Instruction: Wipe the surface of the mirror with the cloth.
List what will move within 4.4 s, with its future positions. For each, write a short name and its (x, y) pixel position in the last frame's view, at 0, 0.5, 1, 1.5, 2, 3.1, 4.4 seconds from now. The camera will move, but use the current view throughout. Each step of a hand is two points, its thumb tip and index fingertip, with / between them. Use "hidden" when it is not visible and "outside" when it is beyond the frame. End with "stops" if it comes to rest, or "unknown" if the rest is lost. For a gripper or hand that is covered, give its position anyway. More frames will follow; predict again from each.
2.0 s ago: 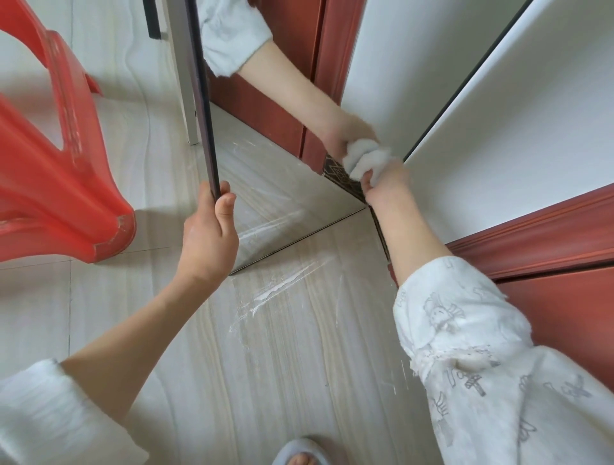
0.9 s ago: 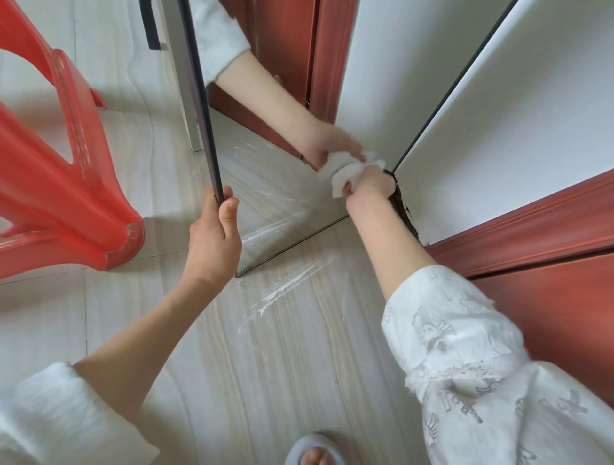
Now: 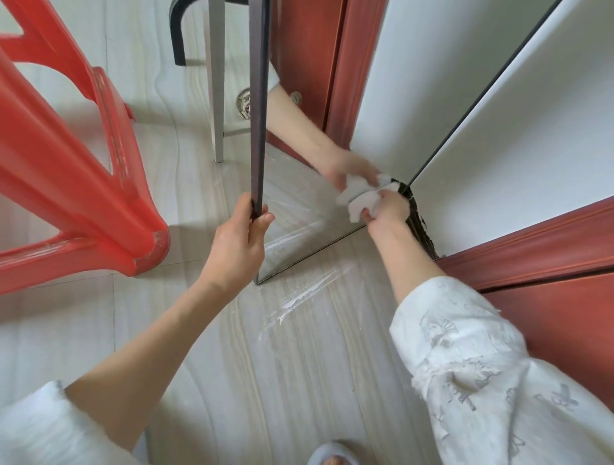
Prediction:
white cloth: (366, 201) (280, 273) (322, 282) (367, 274) (392, 263) (389, 313) (371, 300)
black-framed standing mirror: (355, 110) (355, 118) outside stops
left hand: (266, 208)/(261, 216) (265, 210)/(266, 216) (306, 292)/(298, 308) (359, 300)/(357, 286) (368, 273)/(379, 254) (383, 269)/(365, 238) (372, 289)/(343, 298)
right hand: (381, 201)/(383, 190) (290, 264)/(286, 263) (319, 270)/(316, 263) (367, 253)/(356, 252) (431, 241)/(398, 273) (400, 275)/(394, 265) (360, 281)/(373, 280)

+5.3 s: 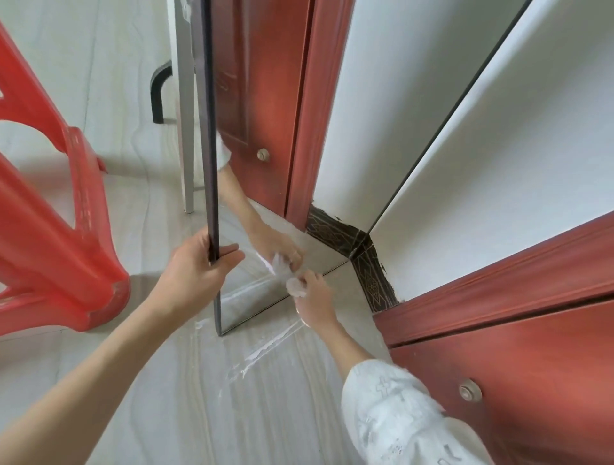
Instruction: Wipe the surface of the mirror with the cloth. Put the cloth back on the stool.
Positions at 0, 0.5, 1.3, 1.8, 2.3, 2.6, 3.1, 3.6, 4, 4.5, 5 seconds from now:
white cloth: (296, 287) (374, 217) (343, 247) (329, 289) (345, 333) (268, 383) hidden hidden hidden hidden hidden
black-framed standing mirror: (321, 134) (314, 148) (324, 141) (327, 129) outside stops
left hand: (238, 247)/(230, 246) (239, 249)/(233, 246) (239, 251)/(232, 246) (239, 250)/(231, 250) (246, 297)/(235, 300) (251, 377)/(233, 374) unknown
right hand: (307, 291)/(301, 279) (370, 232)/(375, 217) (338, 255)/(348, 251) (342, 287)/(344, 286) (347, 325)/(338, 309) (292, 354)/(289, 332) (149, 337)/(158, 330) outside outside unknown

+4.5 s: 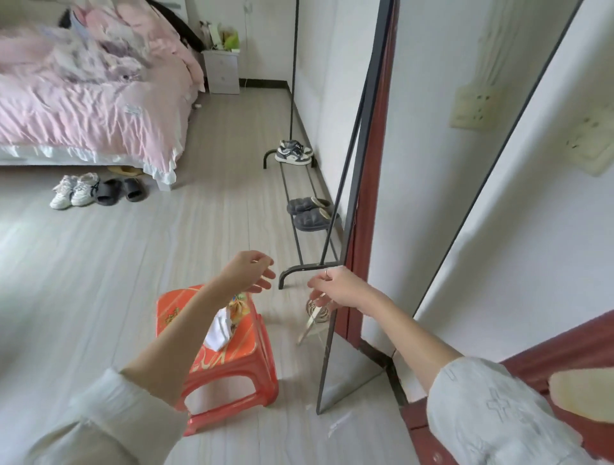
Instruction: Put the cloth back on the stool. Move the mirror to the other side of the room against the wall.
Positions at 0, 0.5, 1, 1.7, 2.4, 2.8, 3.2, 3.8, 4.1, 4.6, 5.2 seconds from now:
black-framed standing mirror: (427, 192) (427, 192) (439, 147) (493, 176) outside outside outside (600, 156) (479, 104) outside outside
left hand: (268, 258)/(275, 265) (269, 110)/(291, 115) (269, 48)/(292, 57) (395, 74)/(413, 73) (586, 93)/(552, 83) outside outside outside unknown
right hand: (309, 279)/(306, 285) (371, 30)/outside (378, 65)/(463, 16) (578, 133)/(575, 78) unknown

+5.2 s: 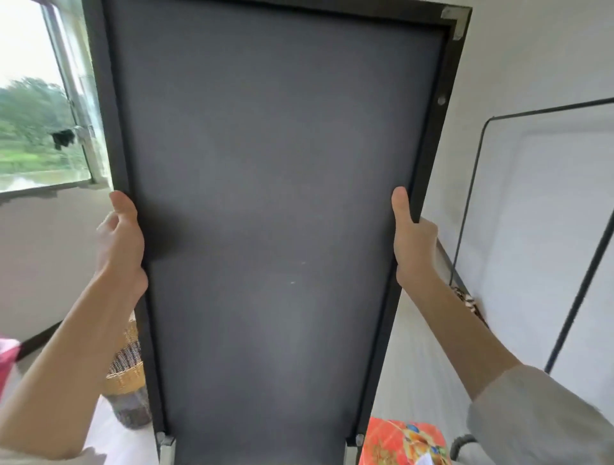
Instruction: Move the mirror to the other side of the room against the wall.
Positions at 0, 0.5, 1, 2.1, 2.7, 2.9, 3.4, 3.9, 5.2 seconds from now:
black-framed standing mirror: (271, 244) (245, 191) (278, 167) (364, 156) (384, 154) (386, 154) (395, 153) (403, 154) (425, 161)
left hand: (116, 184)/(149, 201) (139, 160)/(159, 173) (218, 146)/(228, 153) (336, 147)/(336, 149) (360, 149)/(363, 152) (364, 149)/(367, 151) (374, 147)/(377, 150) (383, 148)/(384, 151) (409, 154)/(409, 158)
right hand: (398, 189)/(396, 224) (323, 158)/(320, 177) (331, 145)/(339, 163) (392, 140)/(392, 150) (407, 140)/(409, 148) (408, 141)/(410, 148) (416, 143)/(417, 149) (421, 144)/(423, 149) (442, 150)/(441, 155)

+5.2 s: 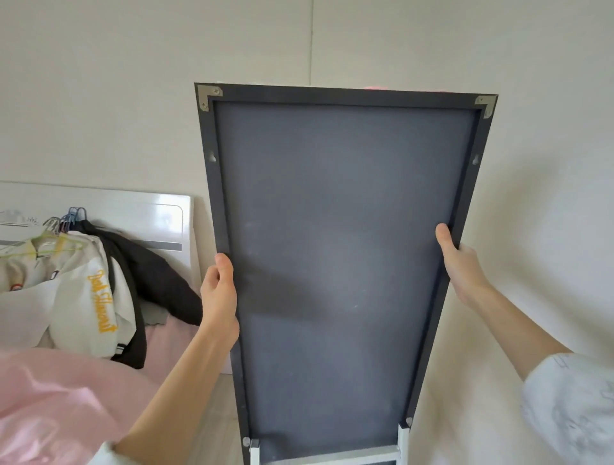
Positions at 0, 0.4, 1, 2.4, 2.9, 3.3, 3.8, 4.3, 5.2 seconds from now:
black-framed standing mirror: (336, 292) (340, 299) (318, 319) outside outside outside outside outside outside
left hand: (222, 250)/(234, 268) (240, 249)/(249, 275) (255, 285)/(261, 272) outside outside outside outside outside outside
right hand: (438, 225)/(427, 247) (431, 260)/(463, 258) (358, 276)/(395, 273) (586, 427)/(541, 399) outside outside outside outside outside

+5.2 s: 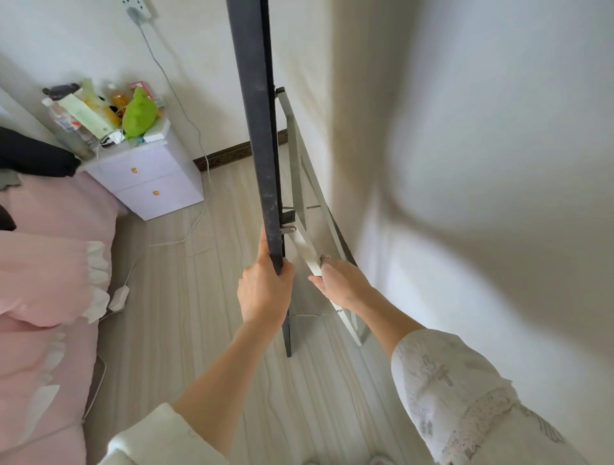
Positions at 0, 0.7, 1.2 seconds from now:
black-framed standing mirror: (271, 187) (316, 180) (320, 179)
left hand: (280, 257)/(269, 235) (335, 245)/(308, 195) (345, 253)/(312, 202)
right hand: (311, 272)/(327, 269) (354, 254)/(366, 250) (362, 264)/(378, 261)

